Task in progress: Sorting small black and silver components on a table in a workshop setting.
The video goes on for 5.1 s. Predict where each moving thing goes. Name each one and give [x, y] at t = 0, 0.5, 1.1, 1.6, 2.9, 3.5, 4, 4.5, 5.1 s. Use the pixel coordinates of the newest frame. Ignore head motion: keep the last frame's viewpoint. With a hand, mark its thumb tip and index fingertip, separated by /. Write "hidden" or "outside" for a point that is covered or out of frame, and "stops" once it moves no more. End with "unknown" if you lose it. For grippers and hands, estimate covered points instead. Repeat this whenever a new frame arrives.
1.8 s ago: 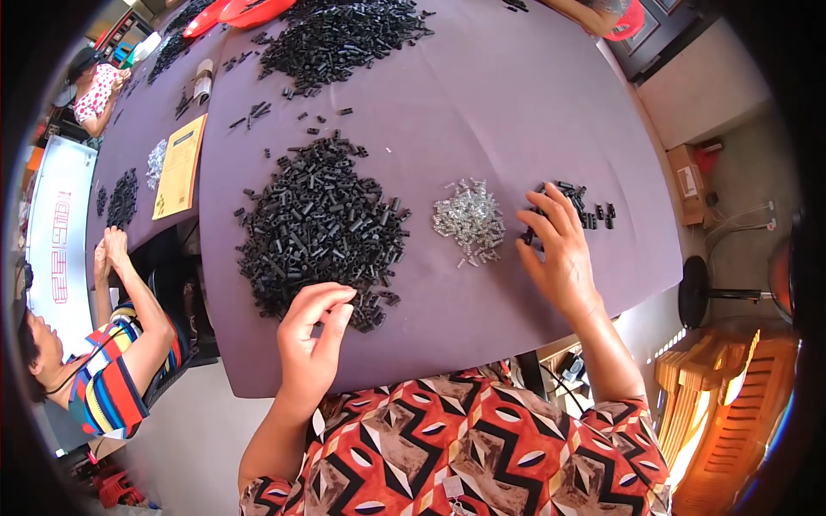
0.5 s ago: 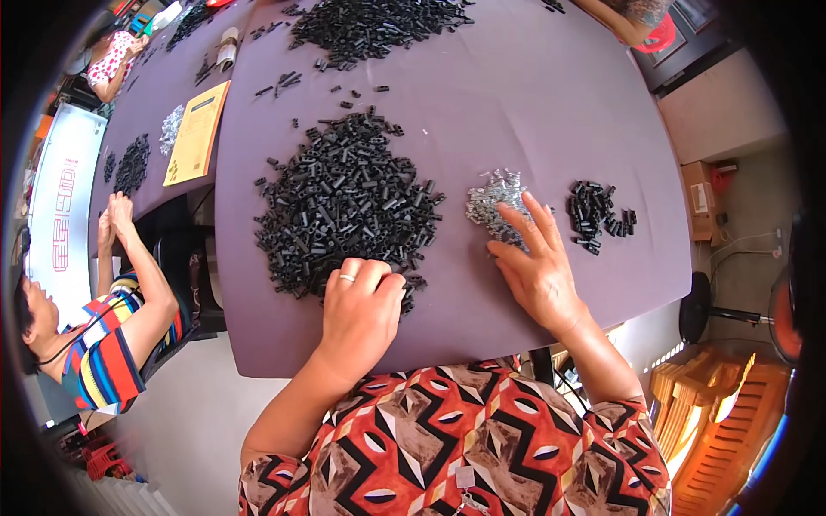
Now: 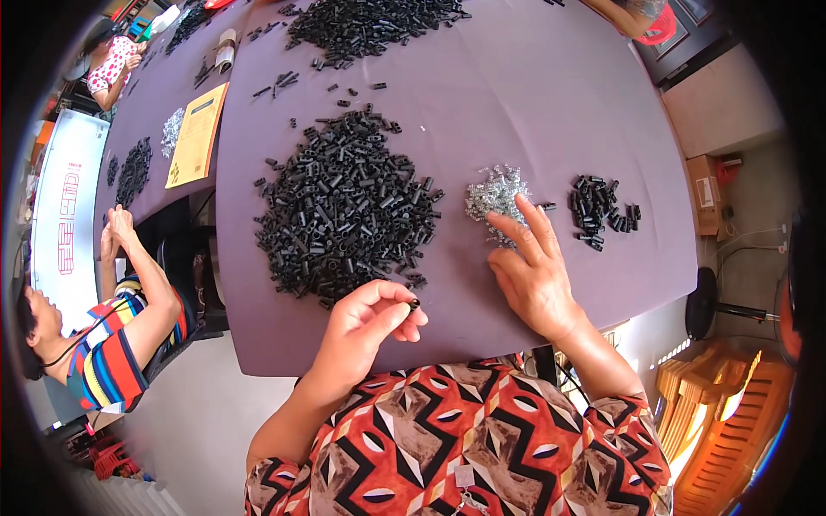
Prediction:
small black plastic tube: [414, 304] [416, 310] [431, 335] [431, 323] [417, 313] [428, 321] [431, 300] [442, 311] [550, 237]
small black plastic plunger: hidden hidden hidden hidden [433, 302] [436, 318] [437, 295] [445, 304] [554, 232]
left hand: [400, 305]/[412, 300] [405, 309]/[417, 301] [427, 341]/[424, 328] [421, 325]/[428, 317] [412, 322]/[418, 312] [423, 321]/[432, 318] [427, 311]/[435, 307] [429, 310]/[444, 309] [389, 285]/[386, 272]
right hand: [500, 267]/[499, 260] [496, 274]/[498, 267] [443, 337]/[440, 330] [450, 324]/[443, 320] [440, 307]/[433, 297] [445, 323]/[430, 313] [441, 328]/[428, 283] [432, 326]/[437, 296] [540, 243]/[547, 214]

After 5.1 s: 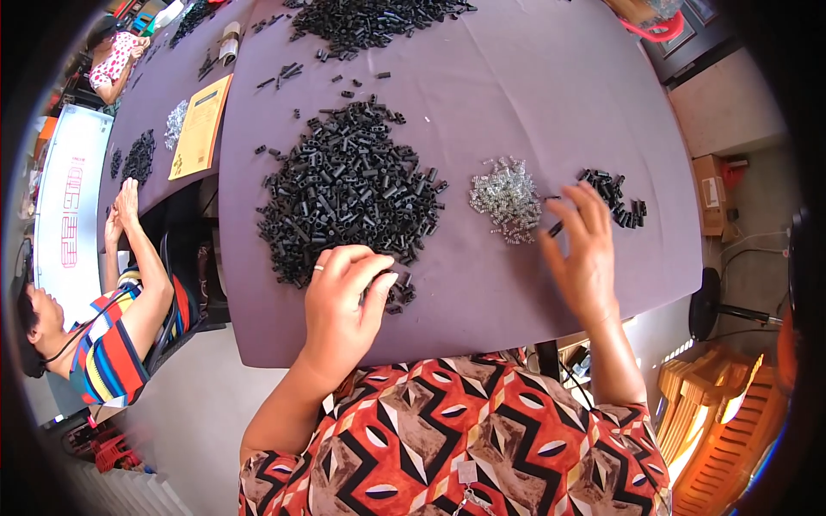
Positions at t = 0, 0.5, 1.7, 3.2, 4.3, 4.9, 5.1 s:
small silver spring: hidden hidden [485, 262] [475, 264] [439, 291] hidden hidden
left hand: [392, 276]/[388, 263] [400, 263]/[400, 255] [411, 246]/[412, 233] [391, 244]/[402, 233] [418, 288]/[427, 271] [416, 293]/[420, 281] [420, 303]/[425, 292]
right hand: [544, 237]/[553, 208] [553, 232]/[556, 214] [497, 270]/[497, 261] [486, 269]/[482, 259] [457, 299]/[451, 290] stops

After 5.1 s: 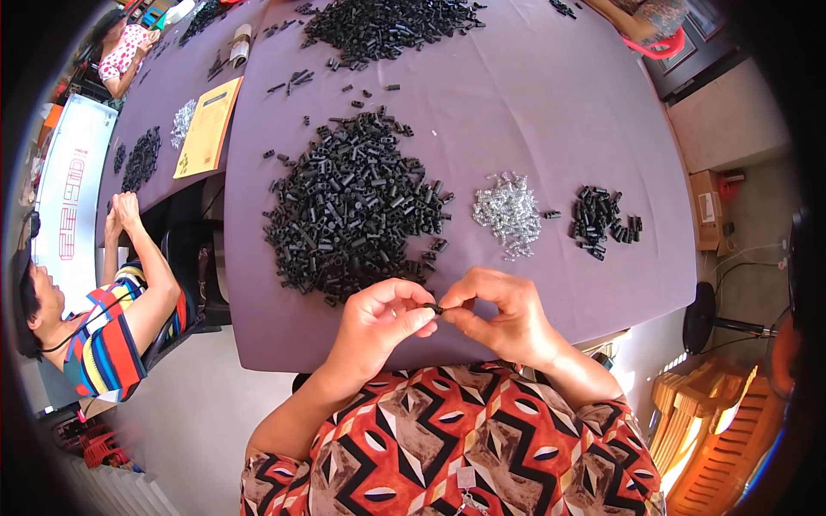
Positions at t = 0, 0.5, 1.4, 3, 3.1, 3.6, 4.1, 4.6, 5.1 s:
small black plastic tube: [432, 308] [432, 313] [430, 320] [563, 233] hidden hidden hidden hidden hidden
small black plastic plunger: hidden hidden [439, 314] [567, 228] hidden hidden hidden hidden hidden
small black plastic tube: hidden hidden hidden hidden hidden [427, 269] [434, 303] [439, 309] [427, 313]
left hand: [424, 311]/[428, 299] [420, 349]/[428, 339] [426, 327]/[433, 319] [423, 260]/[425, 251] [424, 256]/[427, 247] [419, 274]/[418, 264] [430, 311]/[437, 299] [435, 318]/[438, 302] [437, 337]/[442, 325]
right hand: [454, 310]/[449, 301] [437, 349]/[431, 342] [449, 317]/[439, 309] [559, 239]/[565, 210] [569, 236]/[578, 204] [512, 276]/[510, 265] [507, 282]/[510, 274] [458, 310]/[450, 293] [450, 331]/[444, 307]

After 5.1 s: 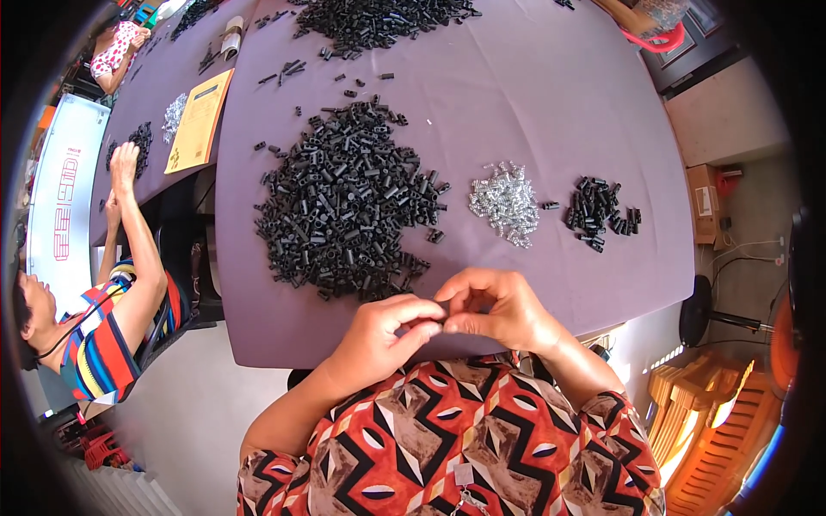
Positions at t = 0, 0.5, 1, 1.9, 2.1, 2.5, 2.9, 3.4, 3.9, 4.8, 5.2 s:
left hand: [434, 331]/[439, 318] [407, 317]/[413, 311] [421, 311]/[426, 302] [425, 311]/[431, 301] [426, 313]/[431, 302] [426, 305]/[424, 293] [430, 302]/[431, 295] [436, 293]/[440, 281] [446, 301]/[461, 303] [414, 253]/[417, 244] [392, 245]/[394, 236]
right hand: [447, 324]/[440, 300] [435, 271]/[431, 255] [441, 301]/[433, 290] [444, 304]/[438, 295] [445, 304]/[439, 297] [447, 299]/[439, 292] [446, 303]/[437, 292] [438, 301]/[441, 264] [443, 315]/[454, 297] [514, 254]/[511, 241] [505, 263]/[499, 250]

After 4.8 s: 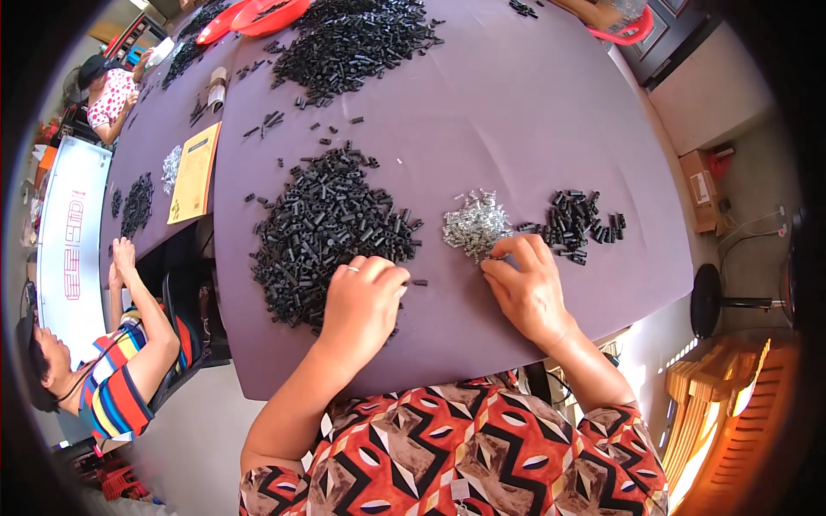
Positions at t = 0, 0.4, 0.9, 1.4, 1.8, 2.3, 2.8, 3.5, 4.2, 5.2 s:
small black plastic tube: hidden hidden hidden [409, 301] [421, 318] [409, 343] [404, 333] [415, 337] [421, 324] [478, 308]
small black plastic plunger: [419, 283] [419, 283] [419, 283] [419, 283] [419, 283] [419, 283] [407, 331] [420, 335] [423, 314] [480, 304]
left hand: [397, 288]/[398, 279] [375, 282]/[375, 274] [409, 260]/[414, 248] [402, 306]/[399, 296] [414, 324]/[420, 313] [403, 352]/[412, 346] [399, 340]/[406, 332] [419, 342]/[414, 332] [430, 335]/[423, 331] [423, 327]/[421, 319]
right hand: [494, 278]/[489, 266] [486, 287]/[478, 276] [480, 295]/[472, 281] [454, 305]/[448, 293] [436, 315]/[427, 304] [431, 329]/[427, 313] [427, 327]/[419, 319] [433, 337]/[425, 332] [444, 344]/[420, 299] [473, 315]/[473, 289]

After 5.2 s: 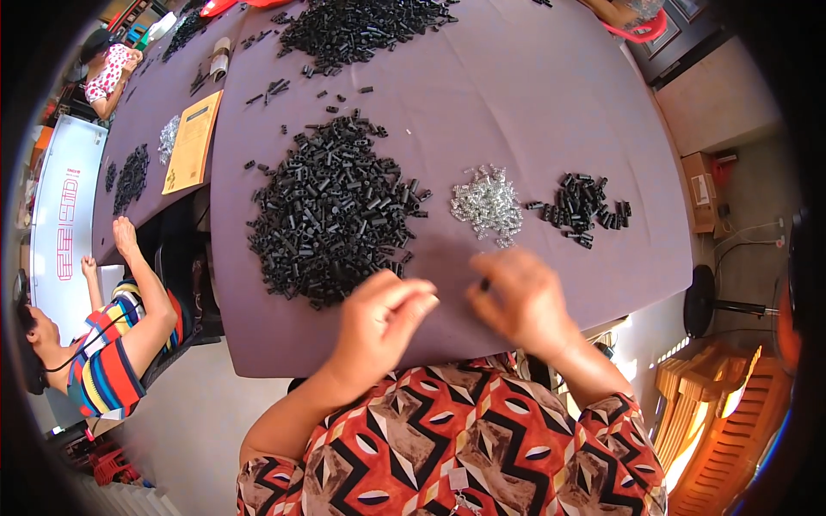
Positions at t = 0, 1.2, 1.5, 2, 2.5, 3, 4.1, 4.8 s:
small black plastic tube: hidden hidden hidden hidden [422, 273] [427, 302] [398, 297] [421, 312]
small black plastic plunger: hidden hidden hidden hidden hidden hidden [424, 276] [427, 305]
left hand: [428, 302]/[426, 294] [411, 227]/[409, 222] [405, 237]/[401, 235] [403, 233]/[404, 227] [411, 280]/[413, 272] [419, 308]/[424, 296] [389, 299]/[408, 299] [413, 308]/[429, 308]
right hand: [479, 292]/[481, 265] [468, 270]/[467, 262] [476, 269]/[468, 256] [478, 264]/[472, 257] [454, 276]/[448, 265] [442, 303]/[439, 295] [428, 278]/[425, 269] [438, 307]/[431, 301]

